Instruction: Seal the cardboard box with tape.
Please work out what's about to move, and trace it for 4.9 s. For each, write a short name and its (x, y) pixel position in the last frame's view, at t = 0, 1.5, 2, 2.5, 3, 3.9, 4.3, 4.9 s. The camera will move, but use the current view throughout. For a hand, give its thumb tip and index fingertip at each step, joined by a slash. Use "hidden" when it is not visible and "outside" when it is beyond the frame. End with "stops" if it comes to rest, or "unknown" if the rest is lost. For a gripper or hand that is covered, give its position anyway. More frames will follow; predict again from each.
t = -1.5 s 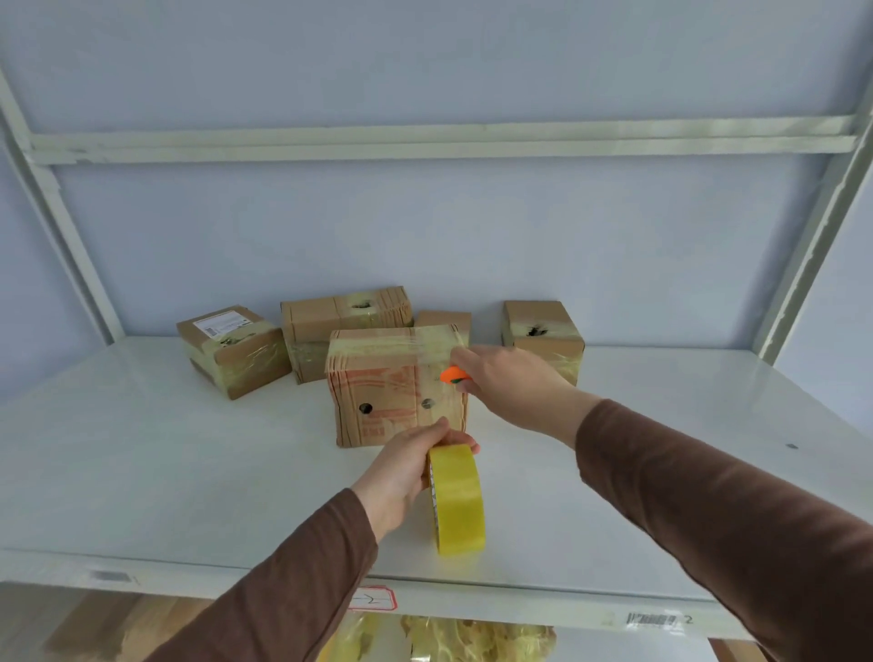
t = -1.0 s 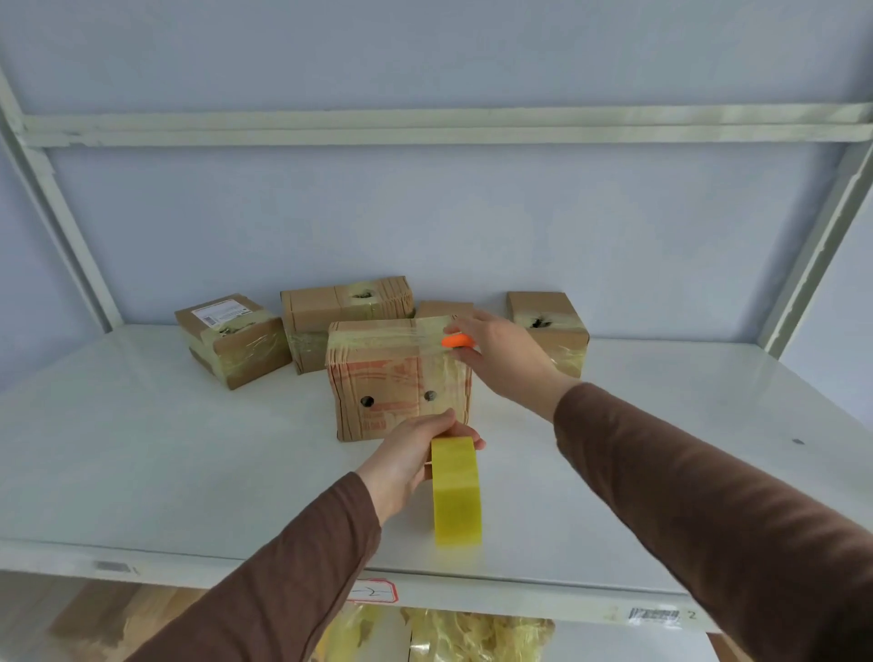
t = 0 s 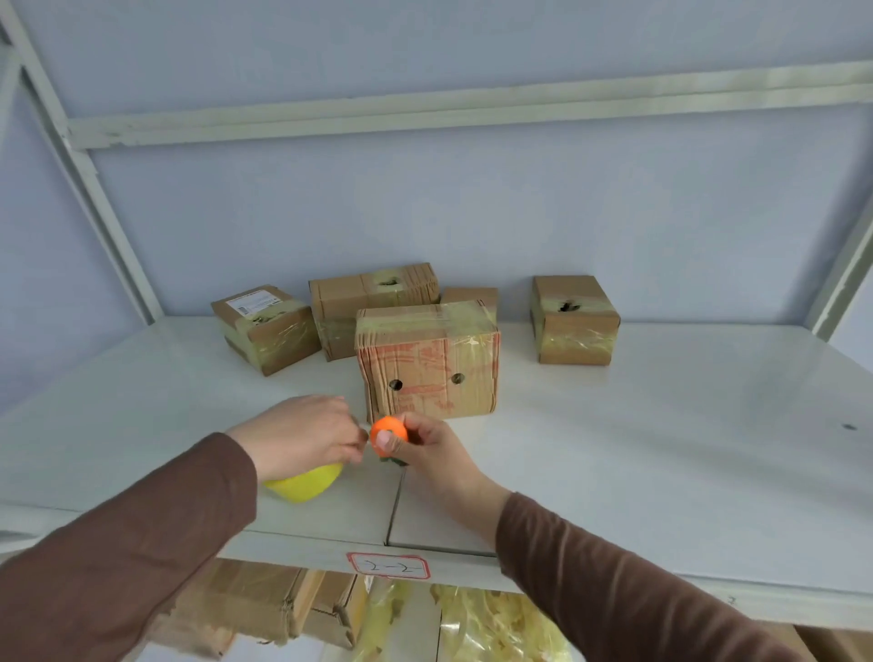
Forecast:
cardboard box with red print and two holes: (428, 362) (428, 362) (433, 364) (485, 375) (529, 410) (541, 392) (538, 424) (538, 424)
roll of yellowish packing tape: (303, 476) (316, 435) stops
small orange cutter: (389, 435) hidden hidden (388, 467) stops
left hand: (365, 455)/(356, 451) (454, 321)/(446, 328) (452, 360)/(444, 330) (433, 333)/(407, 314) (523, 404)/(521, 333) (455, 317)/(472, 339) (529, 399)/(518, 340) (494, 345)/(471, 315)
right hand: (376, 436)/(379, 439) (473, 327)/(477, 337) (464, 359)/(478, 331) (543, 337)/(558, 329) (548, 400)/(544, 335) (630, 315)/(608, 339) (562, 399)/(564, 349) (597, 353)/(586, 330)

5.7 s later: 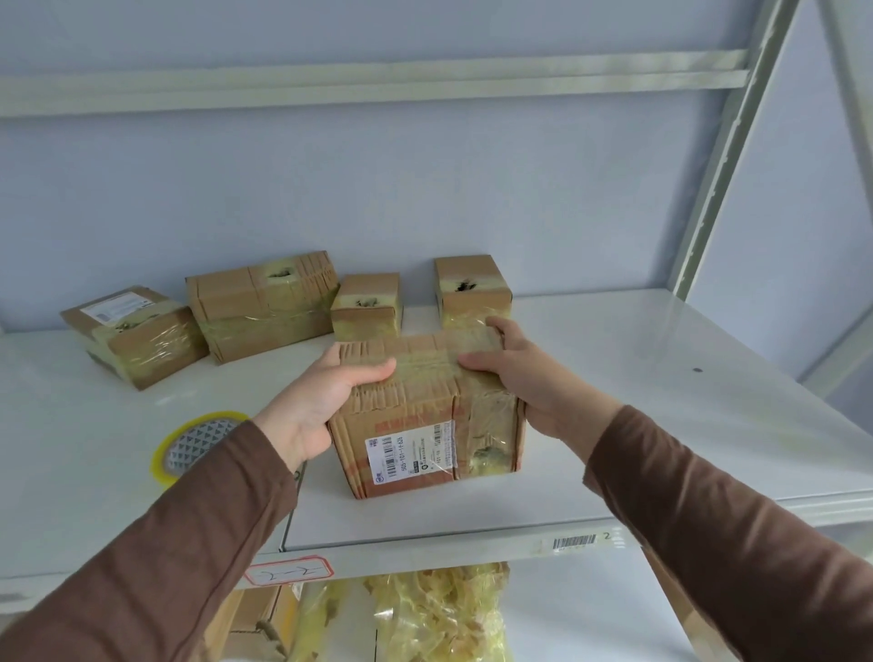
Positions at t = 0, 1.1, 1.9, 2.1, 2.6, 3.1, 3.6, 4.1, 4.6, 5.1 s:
cardboard box with red print and two holes: (427, 412) (427, 409) (455, 376) (435, 367) (412, 367) stops
roll of yellowish packing tape: (199, 449) (199, 449) (199, 449) (199, 449) (199, 449) (206, 483) (208, 481) (235, 501) (279, 463) (341, 500)
small orange cutter: (260, 469) (260, 469) (260, 469) (260, 469) (260, 469) (257, 459) (287, 438) (355, 389) (371, 488) (465, 433)
left hand: (400, 369)/(384, 353) (407, 365)/(390, 325) (403, 356)/(422, 363) (405, 347)/(387, 301) (353, 355)/(347, 320) (249, 475)/(273, 406) (264, 469)/(271, 445) (307, 425)/(317, 431) (371, 341)/(363, 359) (395, 243)/(398, 265)
right hand: (458, 358)/(481, 323) (463, 366)/(456, 342) (477, 338)/(491, 316) (471, 339)/(460, 339) (497, 297)/(478, 292) (273, 464)/(287, 406) (279, 445)/(295, 440) (305, 391)/(360, 397) (343, 460)/(352, 370) (420, 412)/(408, 395)

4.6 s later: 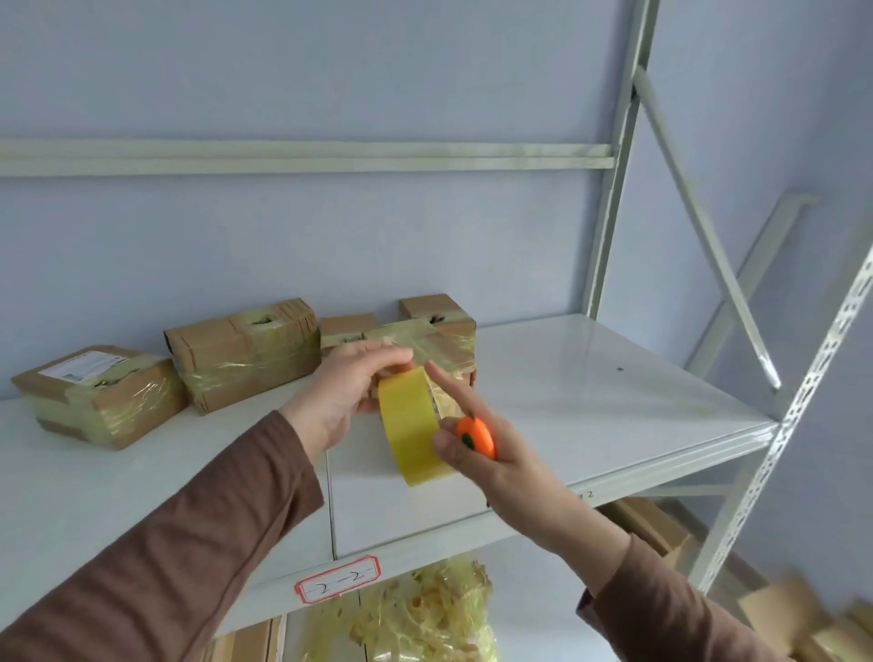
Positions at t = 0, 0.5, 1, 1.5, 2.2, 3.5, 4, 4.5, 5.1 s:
cardboard box with red print and two holes: (434, 362) (434, 362) (434, 362) (434, 362) (423, 377) (402, 359) (399, 387) (412, 398) (417, 410)
roll of yellowish packing tape: (417, 424) (490, 421) (512, 408) (503, 413) (496, 363) (457, 402) (444, 305) (399, 296) (446, 326)
small orange cutter: (475, 438) (527, 392) (526, 377) (519, 387) (524, 347) (444, 381) (464, 306) (412, 297) (430, 299)
left hand: (413, 354)/(412, 368) (393, 283)/(397, 300) (402, 318)/(392, 332) (399, 291)/(388, 297) (432, 343)/(443, 317) (402, 350)/(406, 306) (366, 307)/(368, 337) (394, 347)/(384, 344) (400, 374)/(400, 326)
right hand: (434, 433)/(429, 367) (483, 391)/(465, 384) (486, 392)/(472, 380) (478, 397)/(467, 385) (479, 355)/(469, 334) (431, 385)/(422, 371) (429, 315)/(420, 281) (387, 298)/(390, 272) (424, 314)/(442, 326)

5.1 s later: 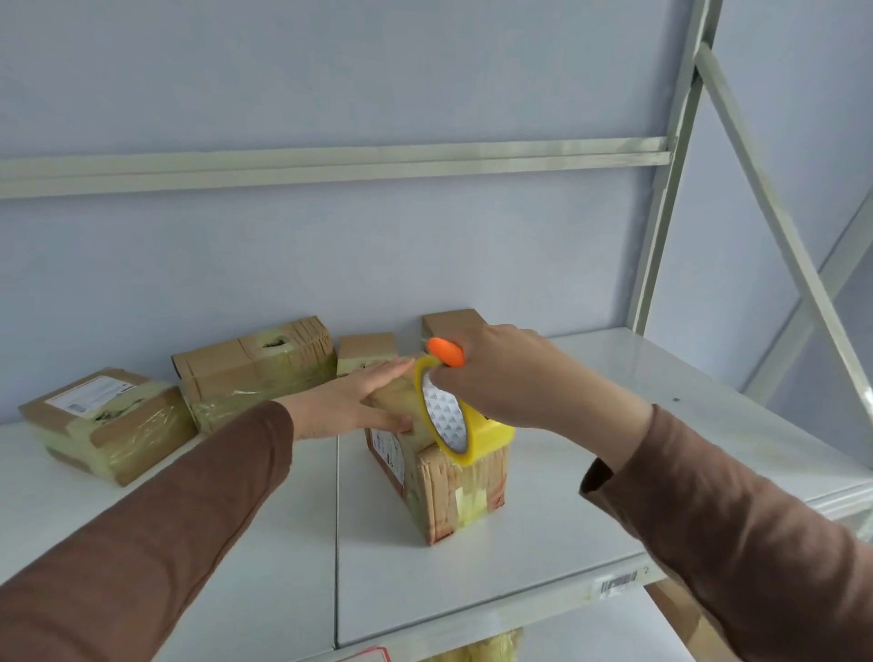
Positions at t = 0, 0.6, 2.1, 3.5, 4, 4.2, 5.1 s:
cardboard box with red print and two holes: (434, 464) (432, 441) (420, 427) (446, 395) stops
roll of yellowish packing tape: (461, 414) (497, 535) (413, 311) (466, 512) (454, 492) (454, 490) (445, 482)
small orange cutter: (445, 352) (479, 486) (461, 298) (503, 469) (508, 388) (502, 389) (501, 404)
left hand: (413, 423)/(415, 360) (410, 419)/(430, 385) (384, 350)/(401, 341) (418, 456)/(425, 472) (453, 427)/(459, 432) (451, 429)/(457, 432) (452, 418)/(453, 433)
right hand: (440, 362)/(462, 376) (454, 484)/(447, 421) (438, 264)/(413, 306) (490, 421)/(447, 454) (472, 385)/(486, 393) (492, 395)/(505, 385) (508, 399)/(499, 402)

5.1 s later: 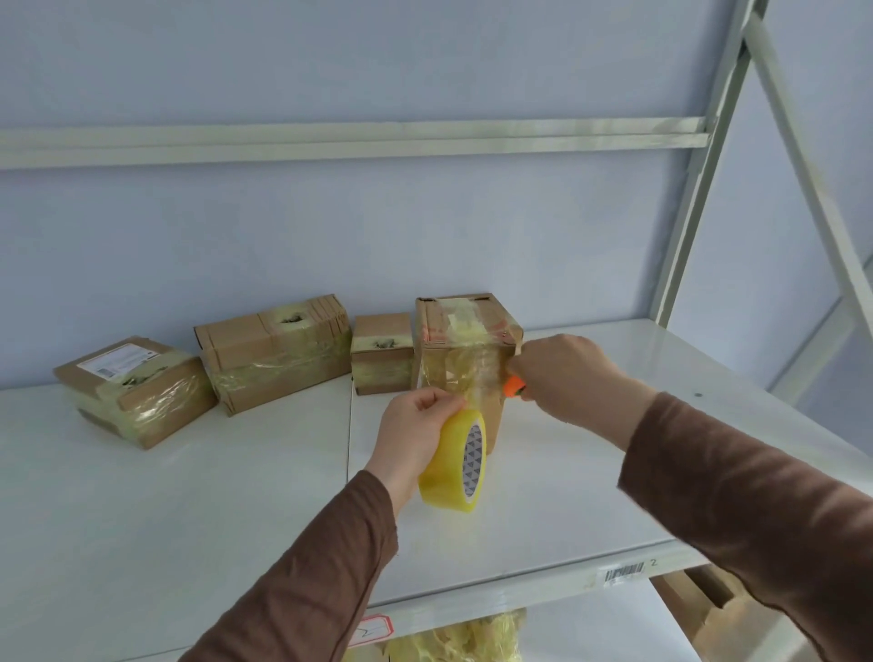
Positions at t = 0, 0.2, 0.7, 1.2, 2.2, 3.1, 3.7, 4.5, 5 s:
cardboard box with red print and two holes: (464, 366) (464, 366) (464, 366) (464, 366) (464, 374) (479, 368) (465, 418) (459, 418) (460, 441)
roll of yellowish packing tape: (454, 459) (450, 456) (368, 498) (259, 533) (208, 536) stops
small orange cutter: (514, 385) (503, 343) (451, 366) (290, 468) hidden (351, 510) stops
left hand: (465, 397)/(465, 411) (464, 398)/(464, 411) (399, 429)/(402, 438) (294, 476)/(280, 491) (455, 326)/(448, 315) (431, 380)/(372, 338) (444, 385)/(426, 327) (374, 361)/(399, 384) (390, 414)/(376, 380)
right hand: (522, 381)/(513, 383) (495, 354)/(490, 333) (444, 375)/(445, 350) (293, 459)/(287, 456) (492, 316)/(492, 312) (503, 356)/(525, 323) (492, 381)/(485, 340) (528, 342)/(502, 353) (522, 402)/(516, 358)

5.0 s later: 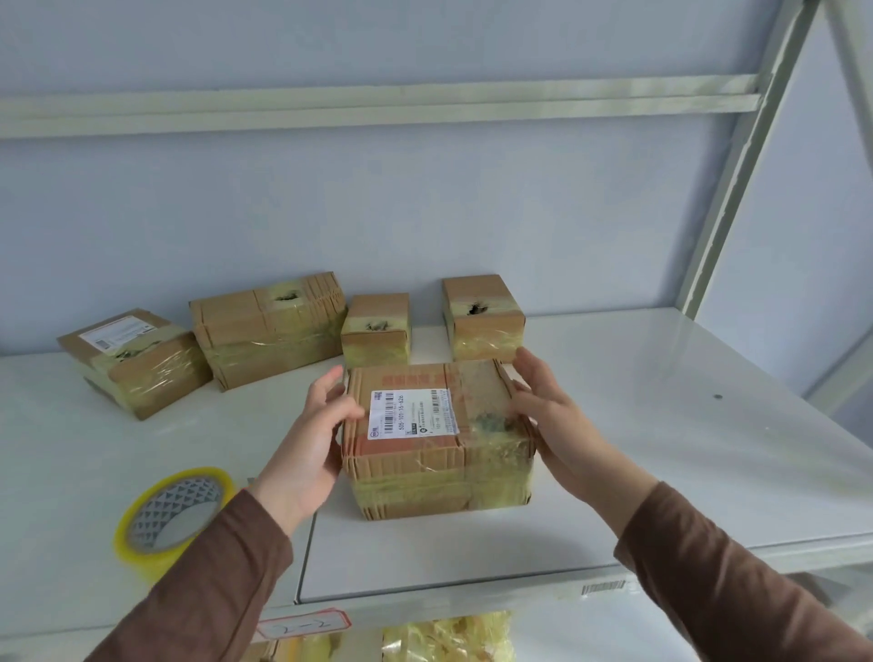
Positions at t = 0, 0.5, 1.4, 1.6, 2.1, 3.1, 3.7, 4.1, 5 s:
cardboard box with red print and two holes: (436, 440) (439, 443) (427, 432) (427, 434) (425, 431) (437, 451) (439, 418) (439, 420) (489, 424)
left hand: (366, 407)/(355, 369) (410, 408)/(379, 379) (379, 390)/(389, 345) (422, 436)/(421, 361) (336, 351)/(365, 370) (418, 407)/(379, 376) (394, 375)/(390, 331) (421, 402)/(421, 357) (449, 398)/(488, 414)
right hand: (507, 402)/(507, 353) (462, 411)/(482, 369) (490, 396)/(468, 358) (448, 428)/(439, 367) (514, 342)/(501, 341) (463, 399)/(494, 351) (485, 368)/(483, 335) (461, 393)/(453, 357) (537, 404)/(517, 409)

